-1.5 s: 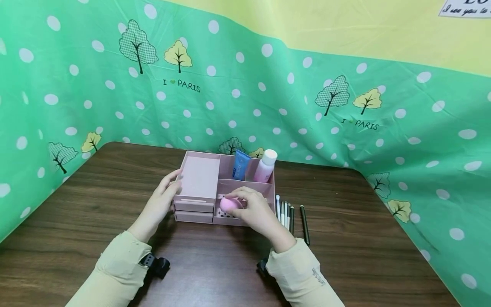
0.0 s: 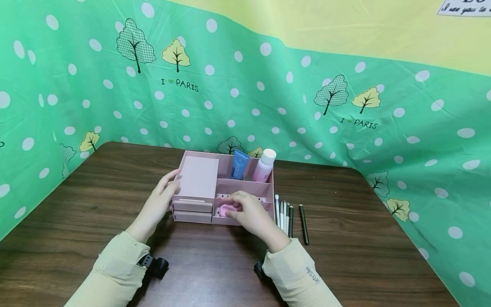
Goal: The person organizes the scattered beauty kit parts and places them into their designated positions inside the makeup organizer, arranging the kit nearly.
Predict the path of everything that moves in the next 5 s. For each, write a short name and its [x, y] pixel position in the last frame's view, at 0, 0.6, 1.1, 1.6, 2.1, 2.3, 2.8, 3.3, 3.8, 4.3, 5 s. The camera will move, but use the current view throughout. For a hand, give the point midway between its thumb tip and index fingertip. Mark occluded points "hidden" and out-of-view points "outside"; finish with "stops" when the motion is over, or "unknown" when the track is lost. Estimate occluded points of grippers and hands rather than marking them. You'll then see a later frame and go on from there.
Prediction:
right hand: [230, 208] [232, 203] [233, 204] [232, 206] [238, 203] [242, 201] [247, 196] [252, 194] [253, 194] [248, 197] [248, 198]

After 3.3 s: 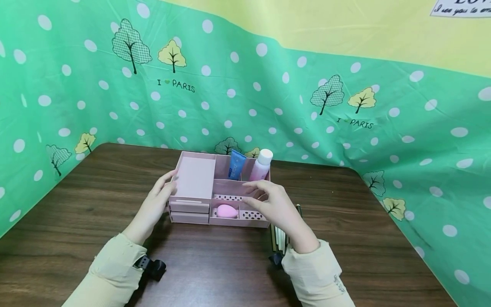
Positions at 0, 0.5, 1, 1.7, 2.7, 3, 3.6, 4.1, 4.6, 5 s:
right hand: [249, 194] [250, 194] [245, 198] [245, 198] [256, 191] [262, 189] [267, 188] [268, 190] [270, 191] [274, 191]

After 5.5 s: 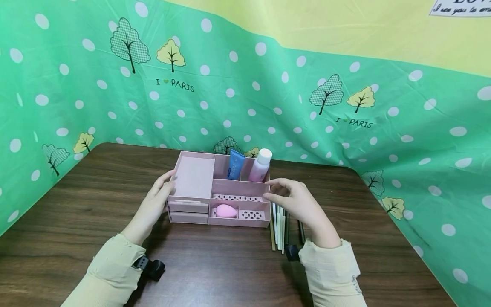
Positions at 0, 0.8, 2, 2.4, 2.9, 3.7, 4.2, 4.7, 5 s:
right hand: [273, 192] [267, 197] [273, 194] [276, 193] [281, 190] [294, 186] [303, 187] [309, 193] [312, 198]

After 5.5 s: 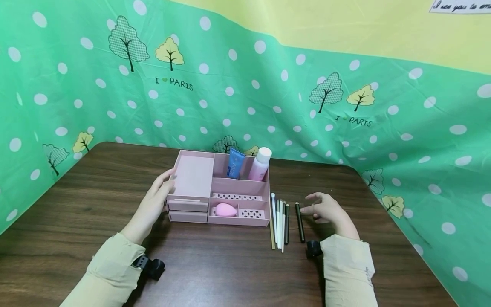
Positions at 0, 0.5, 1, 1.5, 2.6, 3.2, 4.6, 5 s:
thick black makeup brush: [300, 223] [300, 223] [302, 222] [308, 223] [307, 212] [297, 203] [261, 197] [239, 202]
right hand: [312, 206] [310, 210] [306, 211] [308, 210] [301, 196] [295, 185] [270, 176] [250, 178]

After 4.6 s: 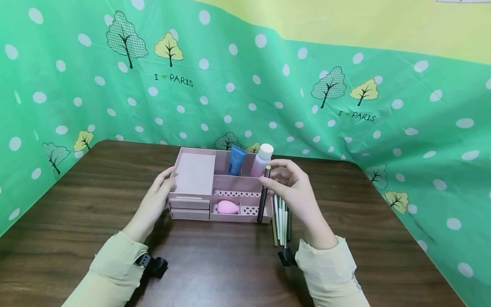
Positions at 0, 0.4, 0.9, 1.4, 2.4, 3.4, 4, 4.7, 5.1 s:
thick black makeup brush: [264, 194] [242, 200] [228, 181] [216, 164] [207, 172] [205, 177] stops
right hand: [272, 173] [252, 176] [240, 158] [226, 141] [210, 155] [214, 160] [221, 164] [230, 172] [242, 173]

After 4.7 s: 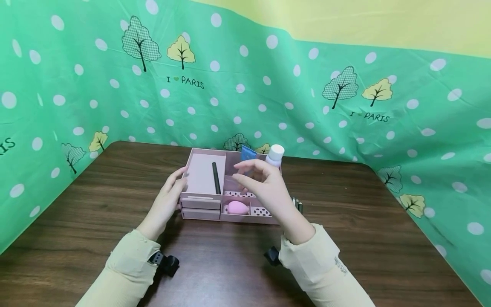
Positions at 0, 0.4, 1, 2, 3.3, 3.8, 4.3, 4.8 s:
right hand: [242, 172] [254, 173] [271, 173] [274, 178] [292, 173] [293, 174] [290, 177] [278, 183]

